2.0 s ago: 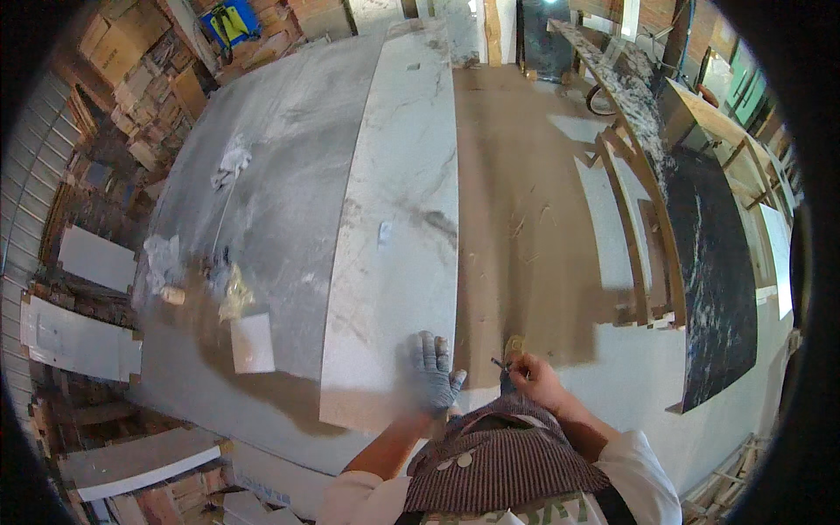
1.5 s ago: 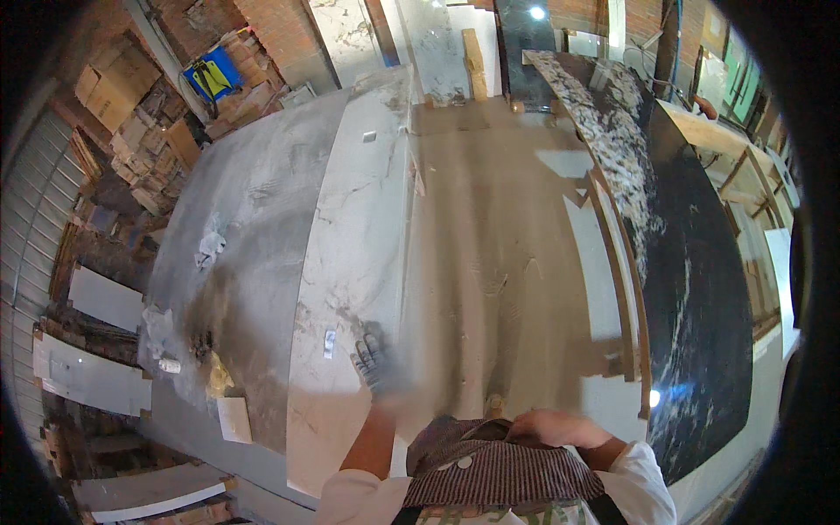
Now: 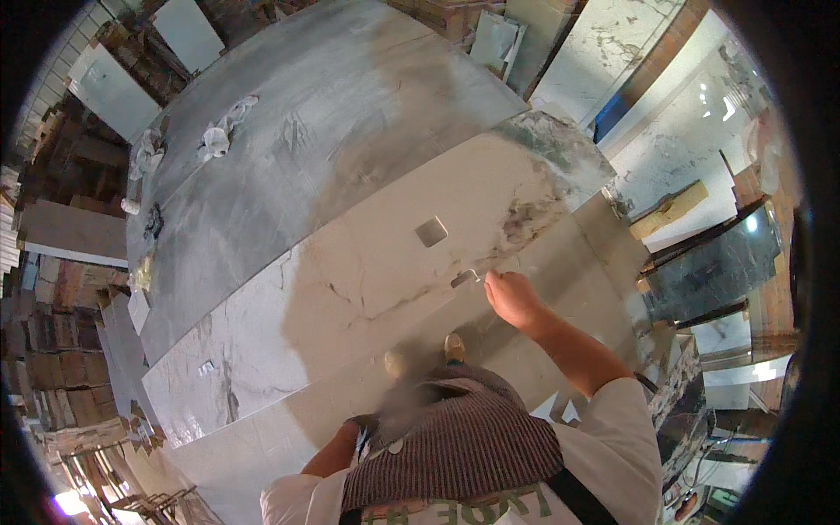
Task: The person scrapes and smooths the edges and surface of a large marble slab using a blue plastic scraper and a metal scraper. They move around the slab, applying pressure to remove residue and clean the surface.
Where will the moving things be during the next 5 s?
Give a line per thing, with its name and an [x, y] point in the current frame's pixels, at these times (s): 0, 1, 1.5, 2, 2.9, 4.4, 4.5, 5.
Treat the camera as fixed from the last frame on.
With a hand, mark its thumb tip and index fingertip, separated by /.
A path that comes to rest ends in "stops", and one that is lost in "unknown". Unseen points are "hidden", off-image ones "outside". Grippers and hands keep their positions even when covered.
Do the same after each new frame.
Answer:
left hand: [382, 423]/[378, 420] [373, 394]/[367, 391] [383, 377]/[383, 376] [436, 325]/[428, 307] [420, 326]/[407, 281] [385, 433]/[373, 426] [385, 435]/[372, 429] [386, 441]/[372, 434]
right hand: [487, 285]/[494, 282] [491, 286]/[494, 280] [490, 295]/[494, 289] [482, 299]/[487, 300] [485, 291]/[489, 290] [471, 286]/[486, 286] stops

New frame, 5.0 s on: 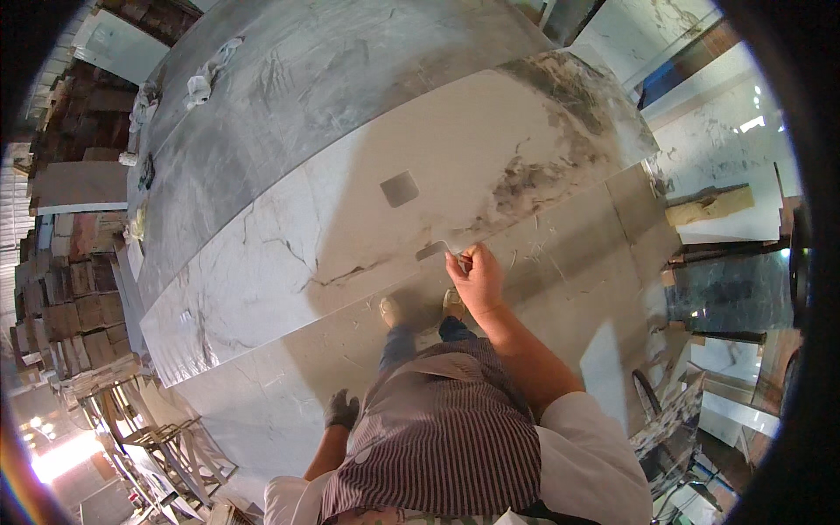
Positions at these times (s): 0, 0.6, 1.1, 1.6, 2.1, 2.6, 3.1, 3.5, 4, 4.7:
thin metal scraper blade: [454, 256] hidden hidden [434, 263] [432, 266] [432, 261] [423, 262] [398, 281] [267, 313] [224, 389]
left hand: [355, 398]/[345, 388] [356, 396]/[346, 387] [356, 396]/[347, 387] [306, 350]/[316, 339] [292, 324]/[301, 325] [293, 322]/[302, 324] [293, 322]/[302, 321] [306, 321]/[315, 318] [345, 376]/[346, 365] [315, 427]/[313, 424]
right hand: [449, 255]/[465, 257] [427, 296]/[426, 264] [433, 292]/[430, 270] [437, 276]/[440, 279] [431, 274]/[440, 280] [432, 276]/[437, 274] [429, 276]/[430, 275] [399, 289]/[391, 283] [276, 326]/[277, 326] [222, 387]/[220, 385]

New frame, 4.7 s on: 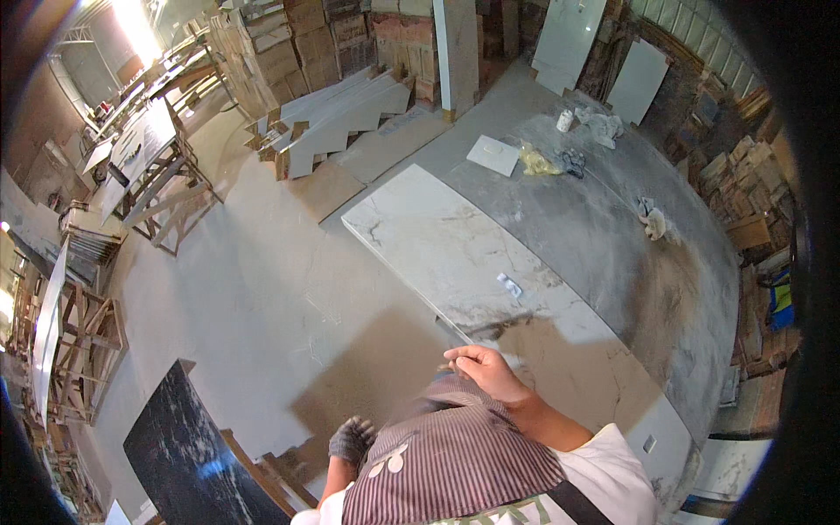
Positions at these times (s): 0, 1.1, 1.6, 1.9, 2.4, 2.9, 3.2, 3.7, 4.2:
thin metal scraper blade: [446, 365] [268, 207] [209, 191] [164, 211] [112, 240] [102, 223] [97, 216] [91, 205] [99, 179]
left hand: [345, 421]/[351, 419] [265, 363]/[266, 366] [209, 321]/[208, 326] [184, 315]/[187, 319] [136, 321]/[139, 323] [104, 306]/[105, 308] [92, 265]/[93, 265] [81, 221]/[81, 222] [87, 193]/[87, 193]
right hand: [455, 364]/[445, 354] [266, 214]/[267, 221] [208, 192]/[211, 197] [157, 209]/[162, 211] [112, 238]/[116, 241] [96, 238]/[98, 241] [93, 225]/[96, 227] [89, 206]/[91, 209] [98, 180]/[99, 182]

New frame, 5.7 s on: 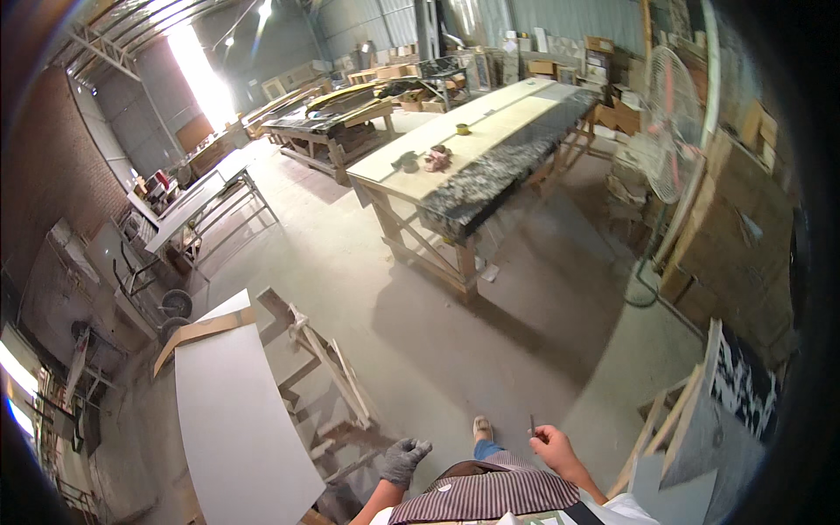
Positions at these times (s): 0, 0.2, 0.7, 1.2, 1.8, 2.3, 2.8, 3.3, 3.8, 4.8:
thin metal scraper blade: [532, 425] [477, 348] [392, 256] [349, 187] [333, 160] [369, 148] [404, 147] stops
grey work glove: [406, 161] [406, 161] [406, 161] [406, 161] [406, 161] [406, 161] [413, 163] [395, 116] [377, 104] [380, 112]
left hand: [428, 444]/[423, 448] [408, 406]/[405, 408] [344, 323]/[343, 324] [300, 251]/[301, 258] [286, 220]/[289, 223] [337, 164]/[335, 164] [362, 151]/[364, 158] [381, 127]/[386, 132] [381, 109]/[386, 111] [385, 118]/[386, 125]
right hand: [530, 440]/[530, 434] [488, 372]/[488, 366] [405, 276]/[404, 274] [359, 207]/[361, 207] [339, 178]/[342, 179] [373, 170]/[376, 173] [410, 182]/[411, 181] [399, 129]/[398, 130] [388, 115]/[385, 118] [383, 121]/[382, 127]

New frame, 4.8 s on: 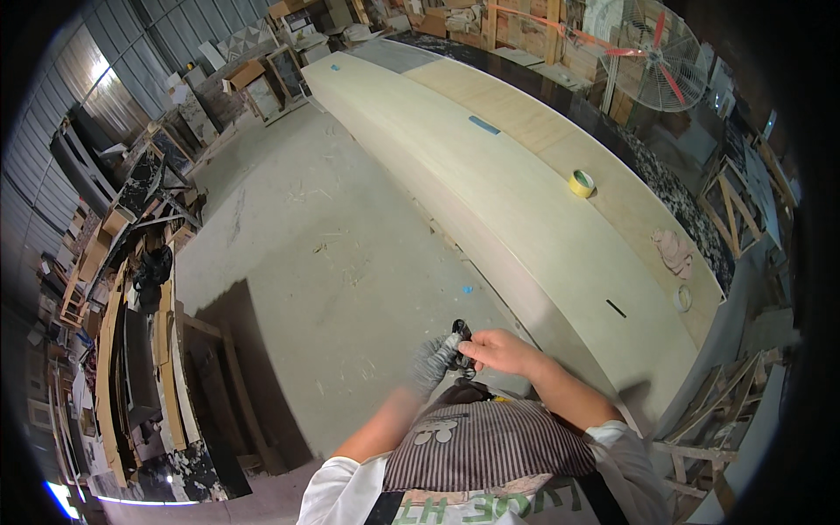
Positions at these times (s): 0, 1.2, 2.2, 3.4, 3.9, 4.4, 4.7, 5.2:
grey work glove: [461, 344] hidden [435, 315] hidden hidden hidden hidden hidden
left hand: [455, 336]/[465, 345] [470, 369]/[468, 359] [469, 355]/[461, 353] [486, 355]/[474, 356] [474, 328]/[453, 329] [490, 347]/[478, 344] [481, 339]/[467, 330] [503, 360]/[496, 361]
right hand: [462, 348]/[470, 360] [453, 366]/[457, 357] [445, 296]/[423, 300] [450, 252]/[408, 275] [423, 314]/[415, 281] [426, 306]/[419, 290] [466, 267]/[453, 265] [588, 298]/[594, 291]

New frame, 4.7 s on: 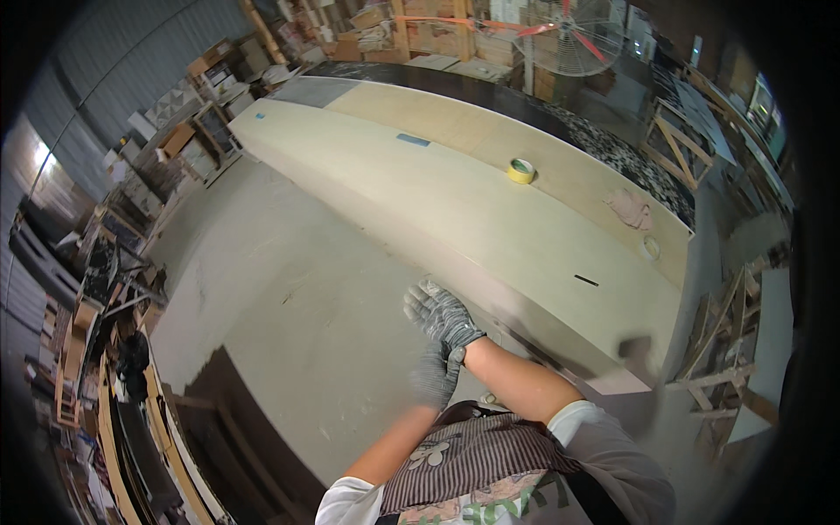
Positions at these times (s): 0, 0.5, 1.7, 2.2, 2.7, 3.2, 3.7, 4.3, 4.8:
thin metal scraper blade: [587, 281] hidden [508, 203] [382, 198] [301, 149] [251, 129] [230, 114] stops
left hand: [465, 349]/[450, 343] [493, 361]/[487, 364] [447, 326]/[449, 334] [350, 276]/[356, 286] [307, 201]/[306, 203] [262, 154]/[265, 157] [229, 138]/[243, 134] [248, 135]/[256, 141] [241, 139]/[249, 142]
right hand: [433, 284]/[419, 284] [561, 278]/[565, 269] [514, 223]/[516, 232] [412, 221]/[410, 219] [332, 171]/[331, 170] [271, 148]/[272, 148] [247, 129]/[248, 129] stops

